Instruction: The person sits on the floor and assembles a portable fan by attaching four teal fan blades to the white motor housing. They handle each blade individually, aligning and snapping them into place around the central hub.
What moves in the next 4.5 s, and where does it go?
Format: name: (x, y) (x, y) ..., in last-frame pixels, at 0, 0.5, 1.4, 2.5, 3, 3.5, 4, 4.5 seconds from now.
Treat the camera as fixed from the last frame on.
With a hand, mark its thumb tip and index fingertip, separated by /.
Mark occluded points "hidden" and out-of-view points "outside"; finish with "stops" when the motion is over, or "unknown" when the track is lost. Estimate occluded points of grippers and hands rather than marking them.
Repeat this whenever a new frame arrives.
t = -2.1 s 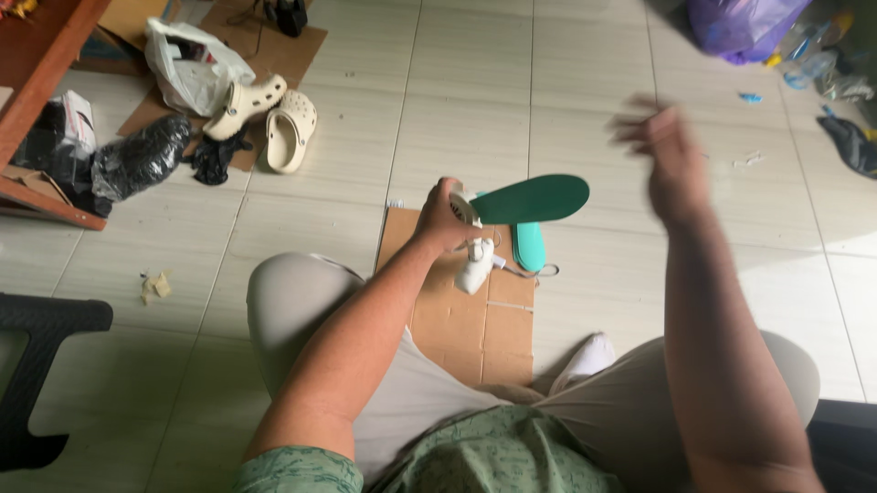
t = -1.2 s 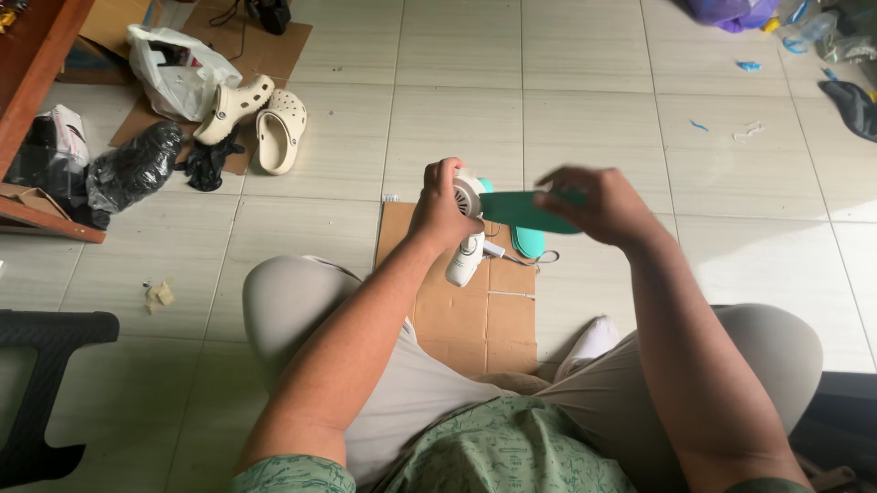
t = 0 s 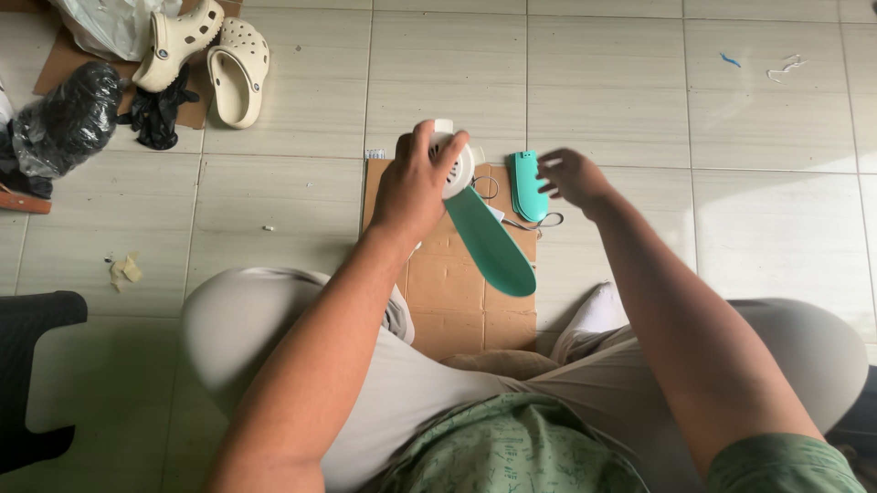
white fan motor housing: (452, 163) (450, 164) (472, 169) (471, 177) (463, 170) (436, 158) (431, 175) (444, 171)
teal fan blade: (491, 244) (484, 234) (499, 235) (495, 254) (500, 258) (491, 248) (490, 255) (508, 248)
teal fan blade: (529, 186) (529, 186) (526, 168) (549, 157) (539, 119) (534, 146) (549, 180) (525, 193)
left hand: (435, 185)/(464, 134) (429, 180)/(464, 130) (454, 187)/(488, 138) (448, 192)/(485, 148) (443, 202)/(477, 141) (423, 192)/(444, 121) (425, 204)/(438, 135) (436, 204)/(447, 137)
right hand: (539, 164)/(539, 163) (523, 212)/(542, 190) (520, 214)/(540, 186) (567, 184)/(569, 170) (549, 143)/(556, 129) (551, 156)/(551, 142) (557, 177)/(561, 168) (545, 187)/(547, 172)

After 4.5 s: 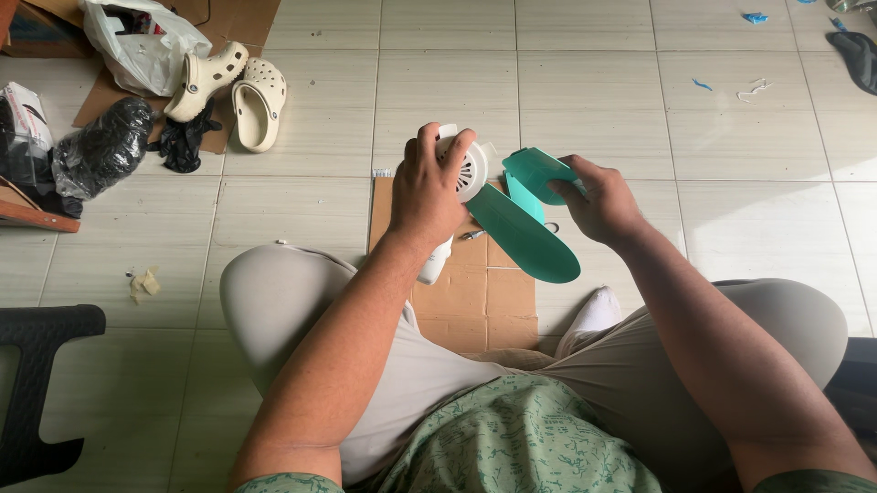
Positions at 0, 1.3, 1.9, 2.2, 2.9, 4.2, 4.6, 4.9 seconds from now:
white fan motor housing: (465, 167) (466, 177) (466, 168) (469, 171) (475, 180) (472, 185) (460, 178) (459, 181)
teal fan blade: (523, 236) (513, 249) (514, 247) (506, 251) (500, 260) (490, 263) (491, 253) (493, 256)
teal fan blade: (543, 175) (582, 181) (558, 189) (541, 198) (544, 202) (547, 181) (541, 159) (540, 161)
left hand: (456, 199)/(469, 135) (465, 208)/(477, 145) (469, 205)/(479, 131) (469, 201)/(487, 135) (451, 203)/(495, 149) (451, 203)/(489, 163) (439, 202)/(472, 155) (444, 207)/(472, 158)
right hand: (554, 183)/(555, 170) (603, 133)/(536, 165) (551, 179)/(561, 168) (537, 191)/(541, 174) (536, 198)/(537, 183) (559, 173)/(570, 161) (580, 146)/(581, 154) (580, 148)/(582, 155)

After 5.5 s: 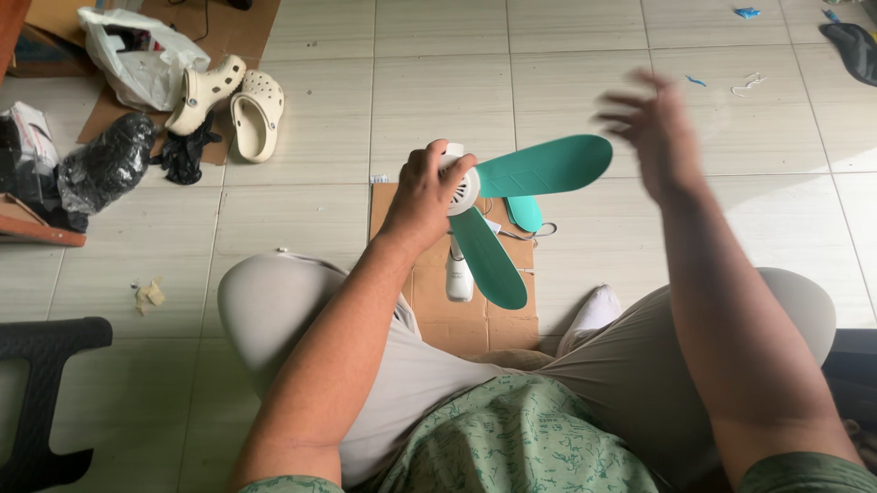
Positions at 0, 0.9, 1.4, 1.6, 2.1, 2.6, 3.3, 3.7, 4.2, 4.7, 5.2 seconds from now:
white fan motor housing: (459, 183) (480, 203) (474, 167) (471, 155) (455, 168) (459, 171) (470, 166) (469, 172) (468, 174) (465, 170) (467, 181)
teal fan blade: (488, 259) (481, 281) (460, 245) (445, 250) (415, 239) (384, 228) (398, 209) (395, 219) (392, 230) hidden hidden
teal fan blade: (543, 166) (548, 218) (540, 205) (526, 202) (501, 225) (501, 222) (509, 209) (507, 219) (509, 229) (517, 226) (513, 237)
teal fan blade: (523, 212) (523, 212) (523, 212) (523, 212) (523, 212) (523, 212) (515, 88) (516, 98) outside (479, 1) (533, 84)
left hand: (446, 209)/(474, 161) (462, 204)/(498, 182) (442, 207)/(461, 127) (460, 208)/(472, 117) (443, 194)/(457, 140) (443, 186)/(465, 141) (455, 180)/(479, 136) (455, 186)/(478, 142) (454, 191)/(473, 139) (452, 191)/(462, 136) (453, 206)/(468, 148)
right hand: (664, 97)/(622, 81) (553, 230)/(554, 204) (533, 206)/(533, 196) (522, 201)/(520, 192) (495, 214)/(481, 218) (528, 199)/(541, 180) (523, 226)/(538, 194) (546, 213)/(550, 194) (545, 174)/(553, 165) (550, 151)/(548, 142) (536, 170)/(542, 147)

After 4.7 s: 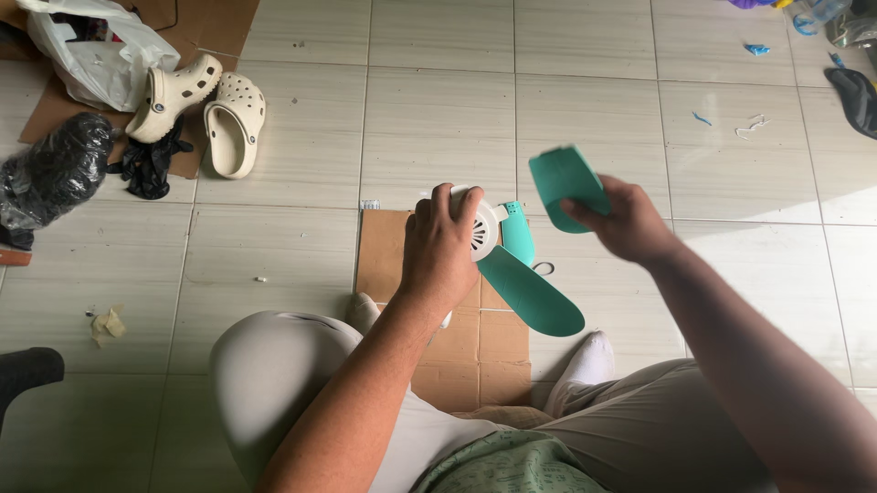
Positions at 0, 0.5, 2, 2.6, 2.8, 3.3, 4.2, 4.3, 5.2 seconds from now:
white fan motor housing: (477, 226) (478, 235) (474, 229) (478, 228) (478, 229) (482, 236) (475, 243) (475, 245) (471, 251)
teal fan blade: hidden hidden hidden hidden hidden (391, 295) (428, 327) (428, 331) (425, 334)
teal fan blade: (530, 292) (525, 301) (524, 294) (526, 292) (524, 293) (520, 304) (518, 313) (522, 317) (516, 320)
teal fan blade: (569, 189) (587, 207) (595, 199) (565, 217) (561, 218) (560, 224) (572, 200) (573, 197) (589, 191)
left hand: (461, 246)/(477, 192) (461, 259)/(481, 203) (457, 253)/(475, 197) (461, 255)/(482, 195) (462, 255)/(483, 197) (461, 255)/(486, 202) (459, 271)/(482, 219) (460, 273)/(483, 221) (455, 278)/(477, 225)
right hand: (566, 205)/(564, 195) (553, 233)/(562, 213) (572, 200)/(578, 188) (552, 224)/(553, 210) (549, 227)/(550, 211) (546, 234)/(545, 218) (578, 195)/(583, 185) (574, 194)/(579, 193) (562, 197)/(564, 199)

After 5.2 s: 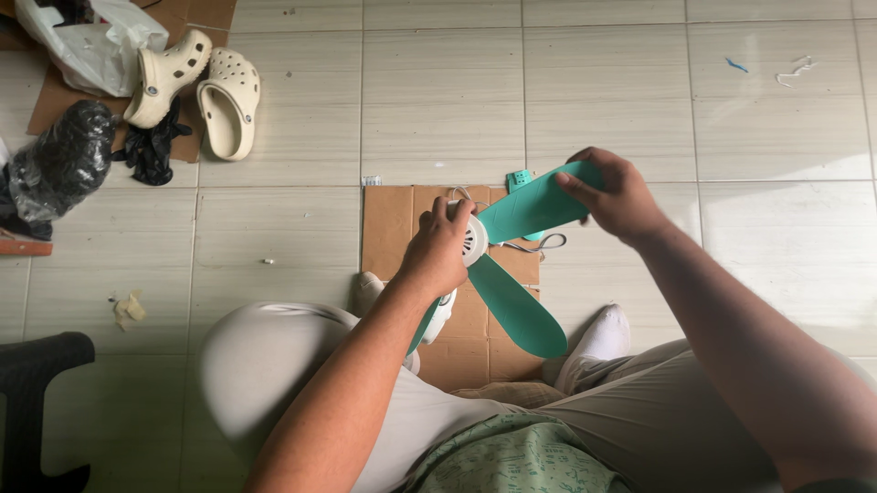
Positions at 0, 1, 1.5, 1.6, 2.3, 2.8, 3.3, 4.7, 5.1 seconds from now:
white fan motor housing: (469, 237) (476, 240) (486, 245) (484, 230) (469, 212) stops
teal fan blade: (425, 323) (431, 318) (387, 279) (388, 250) (375, 185) (376, 181) (386, 181) stops
teal fan blade: (517, 307) (517, 313) (480, 317) (472, 306) (386, 283) (389, 276) (399, 265) (396, 268) (393, 277)
teal fan blade: (540, 203) (551, 213) (539, 260) (542, 257) (510, 283) (508, 279) (515, 269) (513, 277) (512, 280)
teal fan blade: (521, 183) (521, 183) (521, 183) (521, 183) (521, 183) (521, 183) (525, 152) (530, 165) (530, 147)
left hand: (454, 266)/(473, 210) (460, 260)/(480, 210) (463, 248)/(498, 214) (458, 239)/(495, 193) (454, 229)/(477, 184) (451, 225)/(473, 181) (459, 224)/(479, 179) stops
right hand: (562, 177)/(565, 178) (582, 154)/(550, 167) (520, 265)/(519, 243) (521, 258)/(521, 242) (489, 265)/(490, 266) (553, 201)/(559, 193) (519, 226)/(538, 201) (537, 217)/(551, 207) (538, 195)/(527, 193)

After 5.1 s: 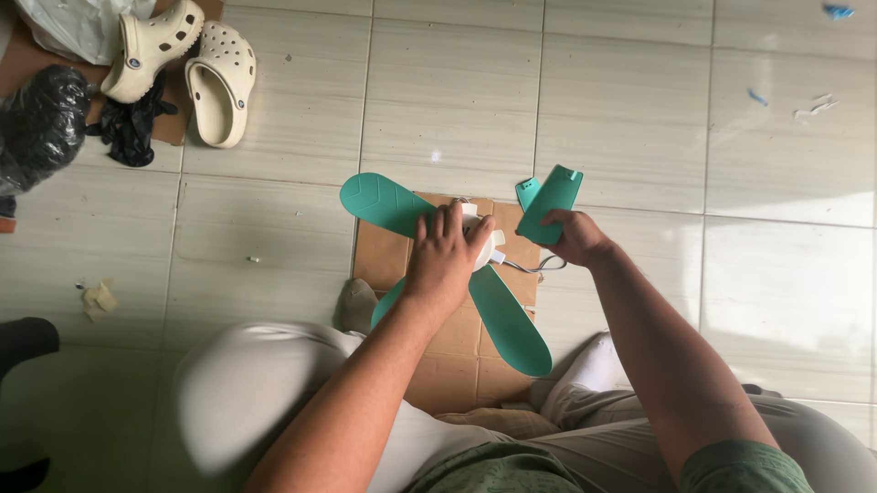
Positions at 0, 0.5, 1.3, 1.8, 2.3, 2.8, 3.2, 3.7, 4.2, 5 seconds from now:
white fan motor housing: (478, 241) (477, 246) (493, 257) (493, 257) (496, 261) (483, 252) (482, 251) (477, 250) (500, 260) (495, 249)
teal fan blade: (386, 205) (381, 218) (393, 229) (393, 228) (395, 225) (383, 229) (380, 230) (376, 228) (425, 177) (438, 158)
teal fan blade: (386, 304) (386, 311) hidden hidden hidden hidden (425, 360) (405, 327) (385, 294) (384, 266)
teal fan blade: (510, 322) (512, 324) (538, 341) (536, 341) (530, 345) (527, 332) (531, 328) (522, 328) (489, 347) (480, 329)
teal fan blade: (550, 205) (588, 179) (557, 252) (549, 256) (542, 261) (555, 238) (552, 225) (545, 227) (560, 289) (546, 279)
left hand: (461, 257)/(486, 214) (455, 269)/(481, 219) (470, 279)/(500, 228) (471, 281)/(501, 229) (469, 280)/(499, 226) (462, 276)/(486, 225) (457, 275)/(481, 223) (454, 273)/(479, 221) (480, 263)/(517, 236) (473, 273)/(488, 213)
right hand: (546, 220)/(534, 215) (568, 215)/(583, 160) (557, 259)/(554, 224) (553, 263)/(547, 227) (544, 264)/(536, 233) (578, 244)/(603, 188) (588, 212)/(591, 235) (574, 216)/(580, 236) (552, 293)/(554, 266) (544, 277)/(539, 258)

